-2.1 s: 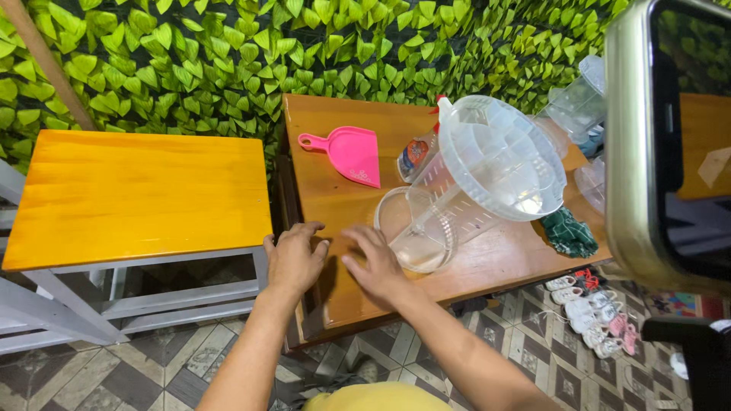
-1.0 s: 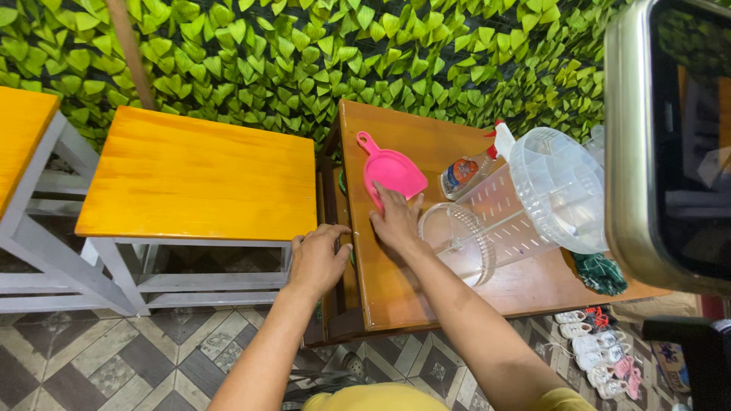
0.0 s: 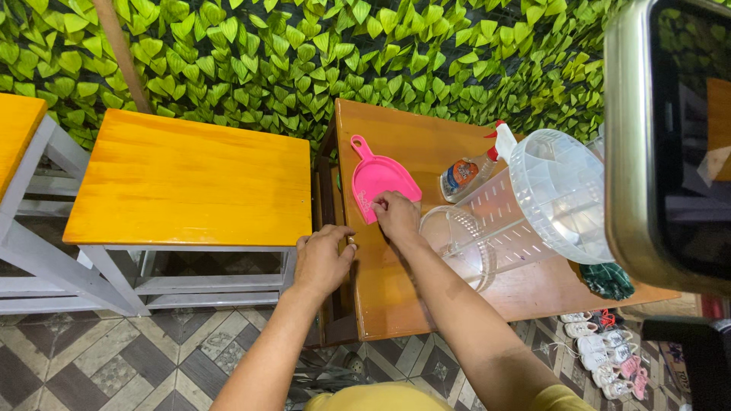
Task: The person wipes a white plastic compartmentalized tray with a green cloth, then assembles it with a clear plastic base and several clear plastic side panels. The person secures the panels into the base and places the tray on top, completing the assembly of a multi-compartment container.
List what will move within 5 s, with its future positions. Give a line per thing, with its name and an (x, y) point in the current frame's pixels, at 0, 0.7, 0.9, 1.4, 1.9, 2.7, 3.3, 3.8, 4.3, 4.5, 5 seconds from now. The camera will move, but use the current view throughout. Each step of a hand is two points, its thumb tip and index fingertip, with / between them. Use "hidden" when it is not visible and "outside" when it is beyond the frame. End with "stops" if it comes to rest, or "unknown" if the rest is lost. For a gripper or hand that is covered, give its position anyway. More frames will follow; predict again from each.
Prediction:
clear plastic container with compartment tray top: (529, 212) (529, 212) (529, 212) (529, 212) (529, 212) (518, 209) (523, 214) (527, 216) (521, 214) (518, 214) (504, 208)
tiny clear plastic pin: hidden (404, 267) (428, 274) (483, 286) (495, 290) (626, 204) (615, 223) (617, 228) (618, 232) (614, 233) hidden
left hand: (353, 248)/(350, 233) (405, 265)/(399, 263) (435, 277)/(430, 277) (491, 293)/(487, 295) (503, 293)/(496, 291) (591, 256)/(582, 235) (582, 247)/(587, 235) (582, 244)/(585, 234) (578, 244)/(583, 234) (578, 244)/(581, 234) (539, 251)/(527, 230)
right hand: (374, 206)/(376, 202) (406, 269)/(405, 264) (429, 279)/(425, 274) (482, 288)/(477, 285) (492, 293)/(488, 288) (626, 208)/(633, 200) (616, 229)/(609, 224) (635, 236)/(624, 228) (616, 237)/(616, 228) (615, 235)/(616, 230) (608, 235)/(622, 225)

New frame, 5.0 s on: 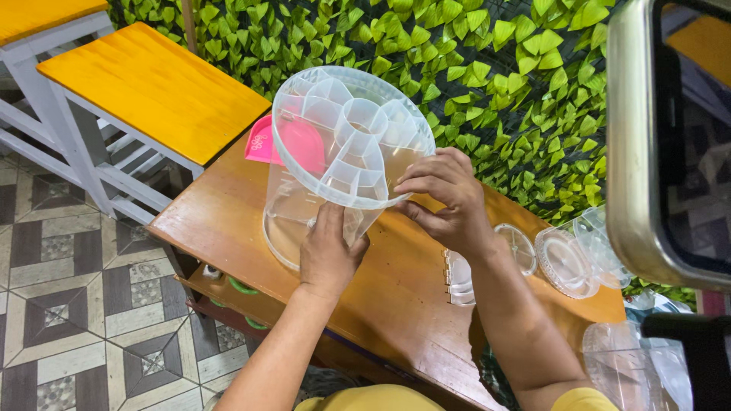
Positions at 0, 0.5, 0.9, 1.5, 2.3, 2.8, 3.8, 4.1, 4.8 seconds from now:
clear plastic container with compartment tray top: (340, 169) (333, 164) (331, 172) (340, 166) (312, 155) (320, 160) (346, 179) (345, 178) (329, 155)
left hand: (363, 237)/(342, 192) (335, 233)/(323, 197) (284, 223)/(296, 197) (300, 173)/(313, 166) (331, 212)/(325, 169) (320, 194)/(342, 165) (284, 253)/(290, 228) (281, 249)/(288, 227) (216, 201)/(229, 180)
right hand: (395, 206)/(402, 189) (388, 197)/(397, 170) (383, 209)/(392, 187) (353, 238)/(362, 231) (345, 236)/(359, 218) (365, 239)/(363, 228) (321, 281)/(319, 269) (315, 279)/(312, 280) (249, 219)/(256, 218)

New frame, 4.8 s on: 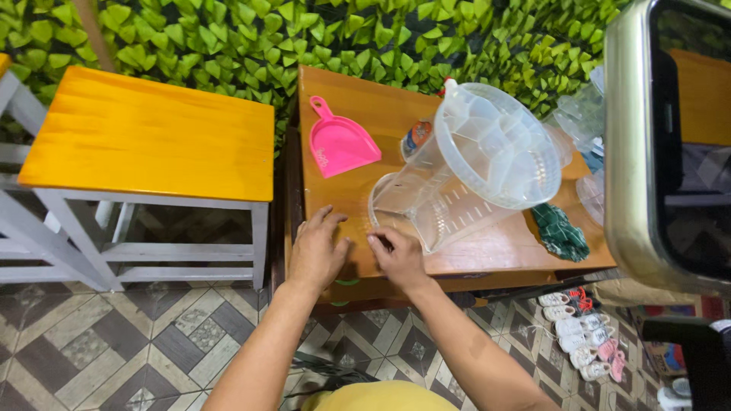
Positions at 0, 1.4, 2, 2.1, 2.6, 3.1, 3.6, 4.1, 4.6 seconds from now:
tiny clear plastic pin: hidden hidden (351, 189) (364, 197) (498, 235) (548, 176) (528, 181) (524, 185) (533, 201)
left hand: (346, 241)/(342, 216) (297, 195)/(299, 179) (343, 183)/(344, 183) (358, 191)/(359, 191) (477, 221)/(475, 212) (531, 219)/(536, 188) (528, 208)/(533, 202) stops
right hand: (372, 240)/(374, 234) (332, 169)/(335, 167) (355, 196)/(353, 195) (366, 208)/(366, 204) (500, 232)/(500, 231) (550, 180)/(556, 175) (532, 183)/(531, 176) (535, 189)/(523, 184) (537, 209)/(535, 196)

